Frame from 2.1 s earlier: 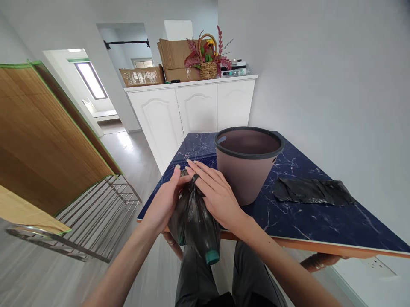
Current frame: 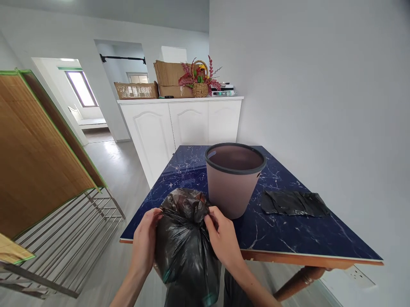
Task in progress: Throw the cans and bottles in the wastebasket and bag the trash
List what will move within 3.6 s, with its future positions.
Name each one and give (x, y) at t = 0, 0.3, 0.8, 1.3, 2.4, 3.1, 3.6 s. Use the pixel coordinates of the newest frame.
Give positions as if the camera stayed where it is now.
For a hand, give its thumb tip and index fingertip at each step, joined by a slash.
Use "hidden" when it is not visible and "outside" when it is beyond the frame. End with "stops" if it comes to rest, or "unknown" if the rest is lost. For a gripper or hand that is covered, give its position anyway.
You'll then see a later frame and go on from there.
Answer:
filled black trash bag: (186, 243) (183, 244) (195, 254) (336, 216) (275, 167) stops
empty black bin liner: (295, 203) (295, 203) (295, 203) (295, 203) (295, 203) (295, 203) (287, 200)
right hand: (205, 214)/(203, 223) (195, 224)/(196, 213) (219, 241)/(220, 250) (355, 191)/(358, 190) (277, 176)/(282, 171) (281, 207)/(277, 200) (283, 205)/(278, 204)

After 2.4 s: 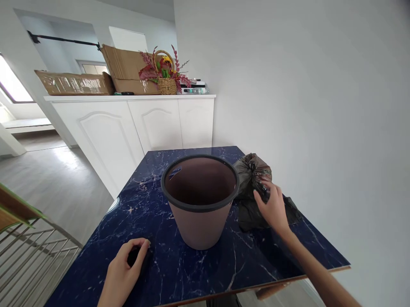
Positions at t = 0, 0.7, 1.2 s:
right hand: (255, 191)/(259, 183) (261, 229)/(256, 219) (263, 228)/(257, 224)

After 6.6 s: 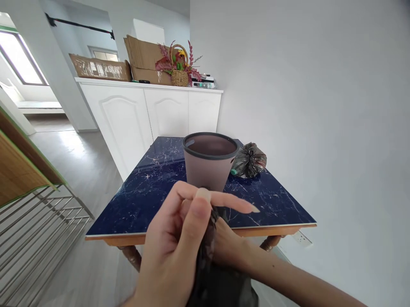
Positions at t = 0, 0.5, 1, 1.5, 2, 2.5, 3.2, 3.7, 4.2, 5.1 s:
empty black bin liner: hidden (212, 222) (230, 122) (209, 150) (196, 151) (190, 151) (211, 151) (207, 150) (208, 157) (204, 157)

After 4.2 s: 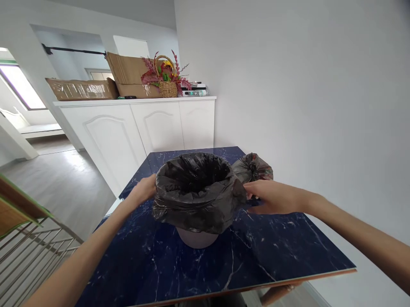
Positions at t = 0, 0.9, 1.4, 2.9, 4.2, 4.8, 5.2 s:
empty black bin liner: (199, 191) (186, 205) (196, 197) (314, 190) (327, 195) stops
mauve plastic wastebasket: (198, 232) (198, 232) (198, 227) (303, 219) (304, 225) stops
left hand: (168, 175)/(166, 172) (163, 245)/(155, 202) (160, 246)/(156, 210) (160, 234)/(159, 211) (176, 196)/(172, 187) stops
right hand: (248, 210)/(241, 200) (195, 184)/(191, 180) (183, 212)/(179, 203) (329, 204)/(328, 182) (196, 193)/(196, 201) (196, 193)/(199, 201) (197, 192)/(199, 200)

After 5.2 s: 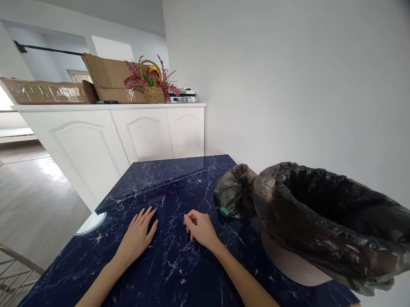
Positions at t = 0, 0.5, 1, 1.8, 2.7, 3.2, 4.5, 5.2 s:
filled black trash bag: (236, 193) (236, 193) (236, 193) (236, 193) (236, 193) (236, 193) (230, 198) (224, 195)
right hand: (183, 216)/(186, 225) (183, 214)/(186, 224) (182, 216)/(186, 226) (184, 216)/(186, 225) (189, 214)/(191, 223) (192, 212)/(193, 219) (214, 203)/(217, 193) (219, 205)/(223, 195)

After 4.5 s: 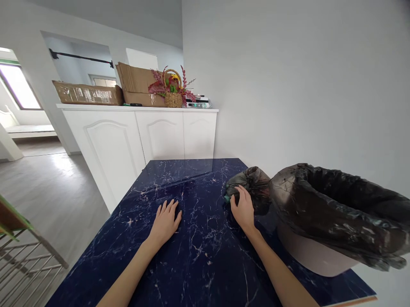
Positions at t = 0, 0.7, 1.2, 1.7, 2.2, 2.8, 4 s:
filled black trash bag: (250, 190) (243, 189) (211, 197) (199, 199) (198, 199) (199, 200) (195, 199)
left hand: (180, 213)/(179, 203) (180, 212)/(179, 203) (192, 212)/(195, 203) (177, 202)/(176, 203) (173, 206)/(170, 194) (190, 217)/(184, 228) (170, 224)/(170, 212)
right hand: (233, 195)/(234, 188) (237, 198)/(240, 190) (208, 211)/(208, 204) (213, 206)/(214, 200) (222, 201)/(225, 191) (205, 220)/(205, 227) (209, 216)/(206, 198)

